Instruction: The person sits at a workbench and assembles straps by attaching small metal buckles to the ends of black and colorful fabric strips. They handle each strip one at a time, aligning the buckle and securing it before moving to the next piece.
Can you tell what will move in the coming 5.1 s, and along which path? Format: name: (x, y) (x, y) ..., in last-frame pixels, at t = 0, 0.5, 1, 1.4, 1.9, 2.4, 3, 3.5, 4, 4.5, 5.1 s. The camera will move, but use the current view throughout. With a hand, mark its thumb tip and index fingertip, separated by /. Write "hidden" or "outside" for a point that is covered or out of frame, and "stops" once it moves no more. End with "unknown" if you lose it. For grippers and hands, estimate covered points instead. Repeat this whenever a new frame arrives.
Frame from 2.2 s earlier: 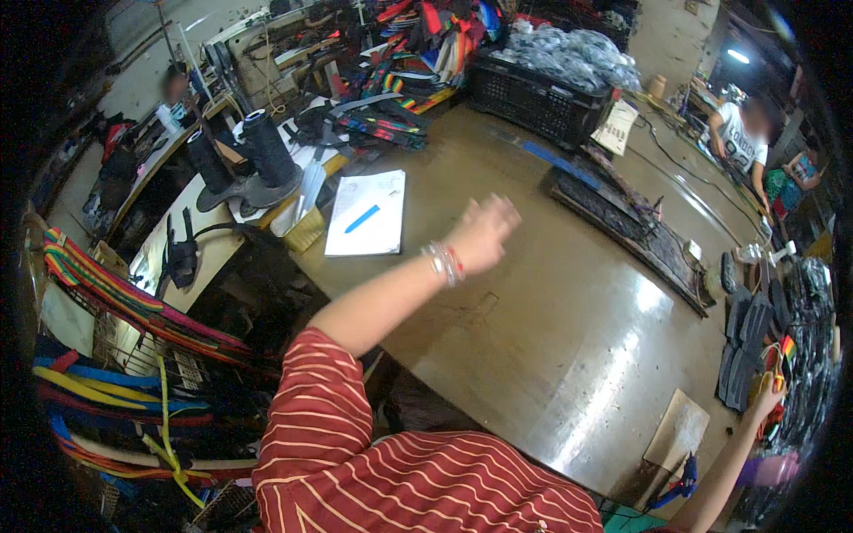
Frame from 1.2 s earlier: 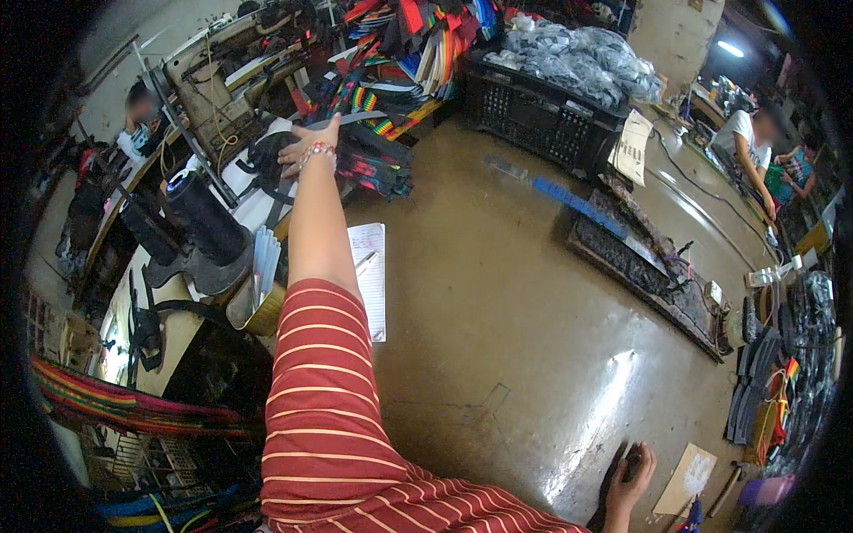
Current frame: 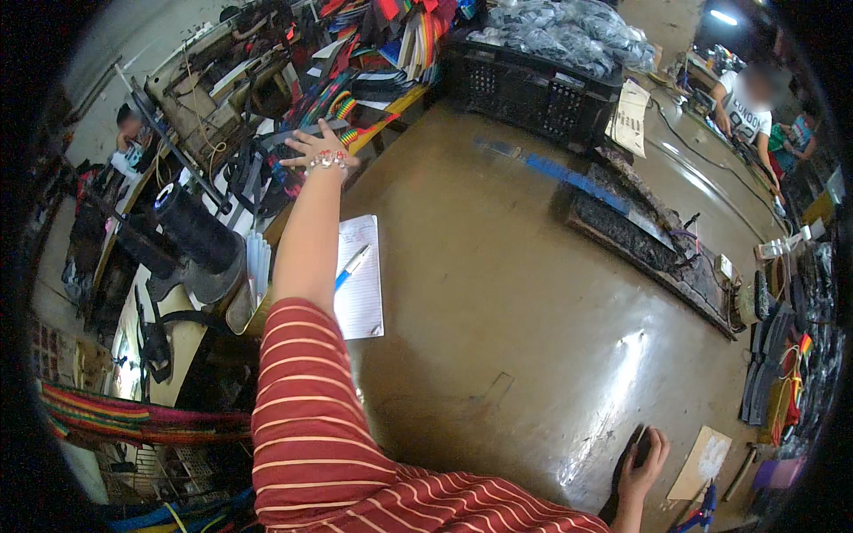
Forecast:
blue-covered notebook: (359, 280) (359, 280) (359, 280) (359, 280) (359, 280) (349, 231) (492, 360) (538, 456) (532, 491) (596, 520) outside
blue and white pen: (352, 268) (352, 268) (352, 268) (387, 315) (481, 424) (581, 427) (600, 419) (576, 523) outside outside outside
bundle of colorful straps: (300, 163) (308, 143) (443, 278) (451, 287) stops
left hand: (360, 153)/(320, 119) (336, 162)/(322, 132) (431, 341)/(468, 318) (340, 277)/(335, 263) (402, 447)/(393, 430) (321, 238)/(309, 230) (421, 363)/(427, 318) (492, 469)/(503, 437) (501, 485)/(543, 465) (505, 486)/(515, 484) (440, 530)/(464, 524)
right hand: (638, 448)/(652, 431) (637, 443)/(653, 424) (638, 434)/(655, 415) (637, 433)/(651, 415) (507, 472)/(487, 445) (571, 412)/(572, 401) (566, 421)/(589, 366) (557, 513)/(609, 505) outside/(631, 519) outside/(627, 525) outside

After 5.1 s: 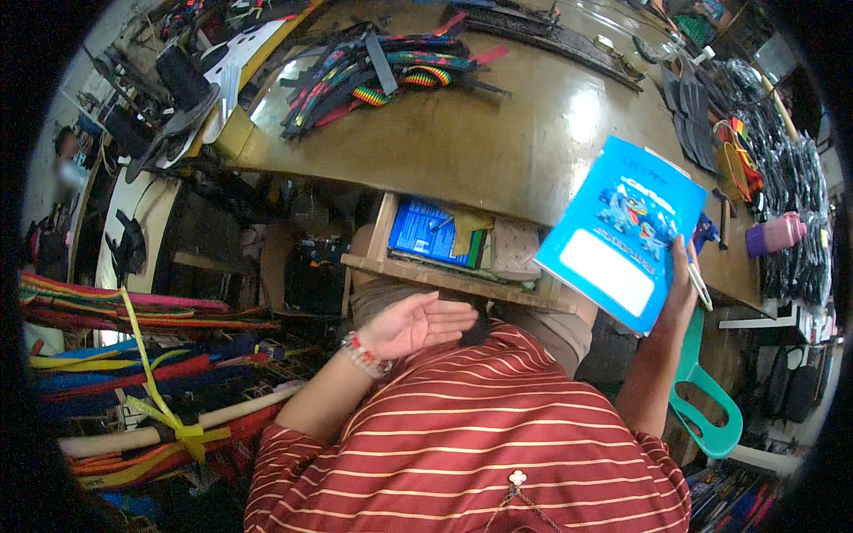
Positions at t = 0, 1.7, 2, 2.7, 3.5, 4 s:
blue-covered notebook: (622, 233) (454, 222) hidden hidden hidden hidden
wooden drawer: (456, 260) (453, 237) hidden hidden hidden hidden
left hand: (432, 290)/(457, 288) (219, 120)/(204, 121) (296, 90)/(296, 86) (320, 63)/(322, 60) (383, 353)/(384, 358) (350, 107)/(362, 105)
right hand: (675, 236)/(665, 222) (541, 275)/(553, 224) (538, 238)/(540, 192) (515, 171)/(513, 162) (498, 206)/(491, 159) (499, 186)/(500, 147)

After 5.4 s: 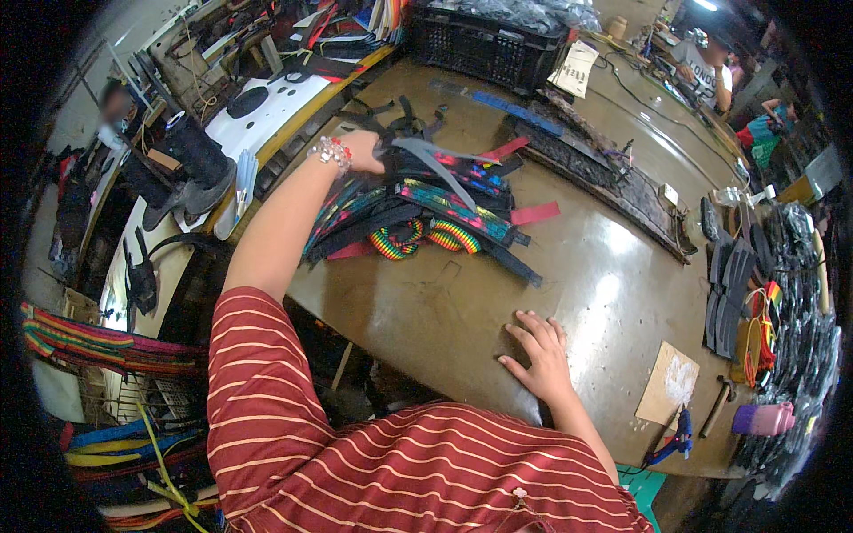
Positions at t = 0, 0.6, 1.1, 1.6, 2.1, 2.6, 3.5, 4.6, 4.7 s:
bundle of colorful straps: (404, 180) (399, 150) (411, 170) (430, 196) (451, 234) (446, 236) (300, 159) (387, 183) (387, 178)
stack of black and red strips: (500, 173) (500, 173) (500, 173) (500, 173) (500, 173) (500, 173) (428, 139) (419, 108) (419, 108)
left hand: (379, 171)/(370, 146) (373, 157)/(366, 124) (381, 177)/(386, 132) (395, 207)/(407, 161) (413, 241)/(436, 182) (400, 248)/(416, 187) (233, 180)/(217, 134) (347, 188)/(345, 167) (349, 182)/(347, 157)
right hand: (502, 360)/(512, 328) (504, 357)/(510, 326) (506, 357)/(511, 326) (505, 357)/(510, 326) (504, 358)/(511, 328) (557, 307)/(557, 298) (435, 155)/(437, 134) (618, 145)/(617, 144) (600, 149)/(600, 151)

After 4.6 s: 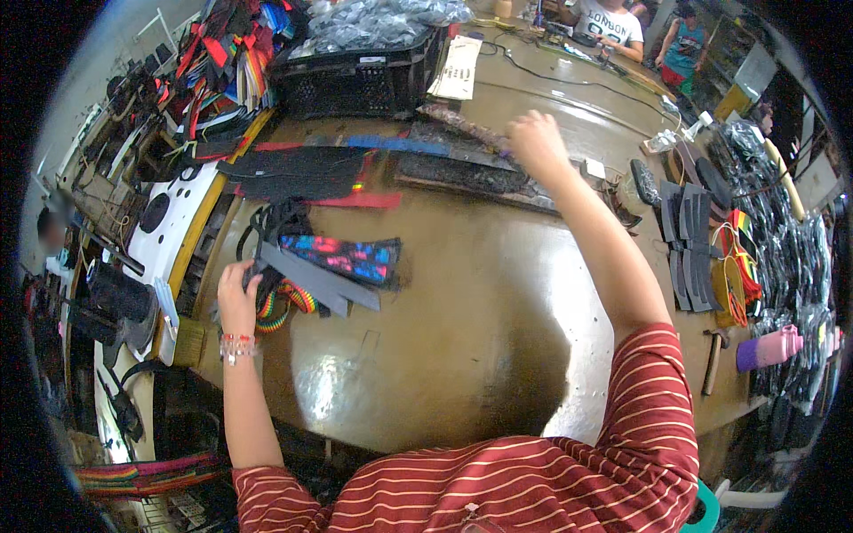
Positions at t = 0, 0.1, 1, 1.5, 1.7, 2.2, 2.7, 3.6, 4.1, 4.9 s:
bundle of colorful straps: (293, 263) (291, 258) (283, 249) stops
gray Y-shaped strap: hidden hidden (427, 275) (503, 350) (495, 362) (492, 357) (489, 365) (494, 373) stops
thin purple stick with glowing tip: hidden hidden (282, 198) (268, 434) (278, 438) (483, 325) (502, 361) (507, 377) (563, 350) (557, 349)
left hand: (258, 280)/(249, 260) (258, 273)/(248, 250) (410, 300)/(413, 281) (489, 356)/(487, 348) (473, 348)/(473, 341) (487, 364)/(484, 347) (479, 355)/(472, 352) (483, 374)/(480, 368) (493, 376)/(491, 368) (493, 383)/(503, 372)
right hand: (519, 137)/(518, 136) (502, 148)/(503, 150) (348, 135)/(350, 120) (266, 419)/(271, 411) (270, 419)/(271, 414) (499, 324)/(494, 318) (512, 364)/(513, 362) (513, 377)/(517, 373) (570, 352)/(563, 350) (568, 357)/(560, 348)

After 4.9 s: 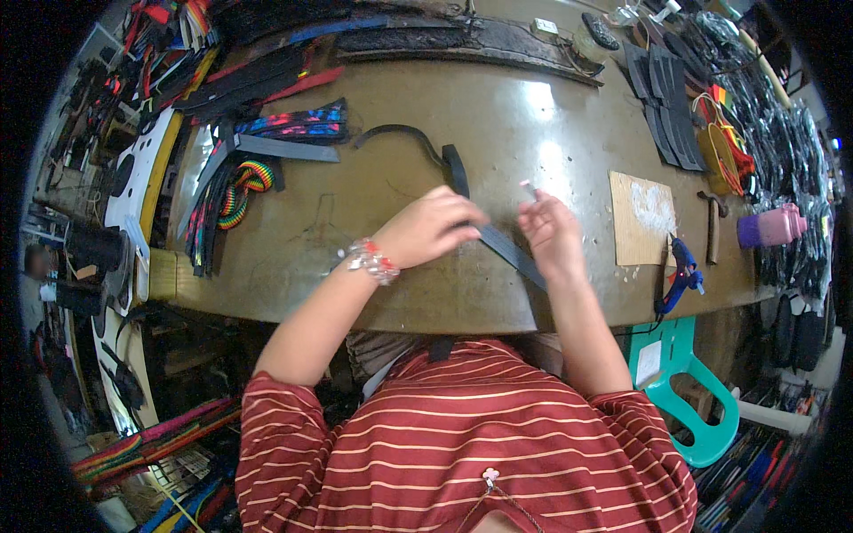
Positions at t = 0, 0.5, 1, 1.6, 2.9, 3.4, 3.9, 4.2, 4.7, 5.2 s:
gray Y-shaped strap: (469, 224) (475, 206) (477, 210) (472, 210) (574, 94) (584, 97) stops
gray Y-shaped strap: (233, 141) (233, 141) (233, 141) (233, 141) (240, 147) (463, 227) (461, 226) (458, 229) (457, 233) (465, 235)
thin purple stick with glowing tip: (532, 191) (525, 206) (498, 196) (539, 177) (577, 104) (264, 364) (405, 154) (469, 216) (470, 235) (533, 176)
left hand: (466, 235)/(475, 221) (450, 212)/(460, 214) (475, 194)/(465, 189) (474, 267)/(476, 257) (235, 160)/(229, 139) (452, 221)/(449, 217) (451, 221)/(450, 213) (443, 216)/(439, 212) (445, 246)/(439, 243) (473, 242)/(471, 230)
right hand: (546, 200)/(537, 192) (545, 208)/(543, 208) (510, 198)/(510, 197) (546, 185)/(542, 184) (581, 93)/(585, 93) (270, 342)/(264, 335) (418, 174)/(409, 164) (483, 222)/(481, 215) (482, 234)/(480, 226) (557, 176)/(549, 172)

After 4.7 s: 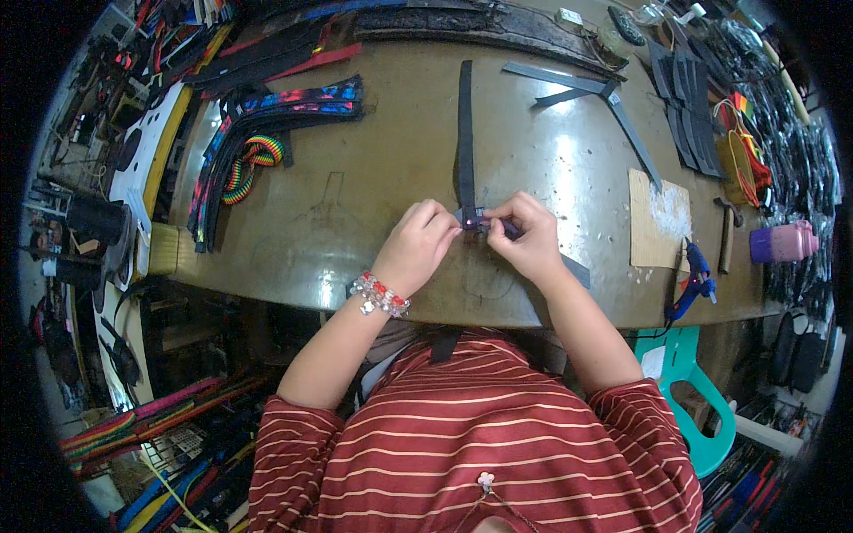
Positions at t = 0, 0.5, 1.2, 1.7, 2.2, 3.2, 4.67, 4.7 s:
gray Y-shaped strap: (469, 220) (478, 222) (476, 208) (476, 211) (479, 217) (511, 112) (619, 105) (619, 105)
thin purple stick with glowing tip: (482, 223) (552, 166) (522, 185) (495, 196) (495, 222) (516, 139) (492, 207) (491, 207)
left hand: (456, 233)/(450, 228) (485, 230)/(484, 217) (468, 191)/(471, 179) (475, 194)/(468, 195) (469, 219)/(466, 214) (388, 139)/(381, 136) (466, 202)/(458, 202) (466, 202)/(458, 203)
right hand: (495, 222)/(493, 214) (577, 168)/(568, 164) (535, 192)/(530, 191) (512, 197)/(510, 194) (505, 228)/(507, 221) (543, 139)/(539, 134) (504, 202)/(500, 199) (504, 205)/(501, 201)

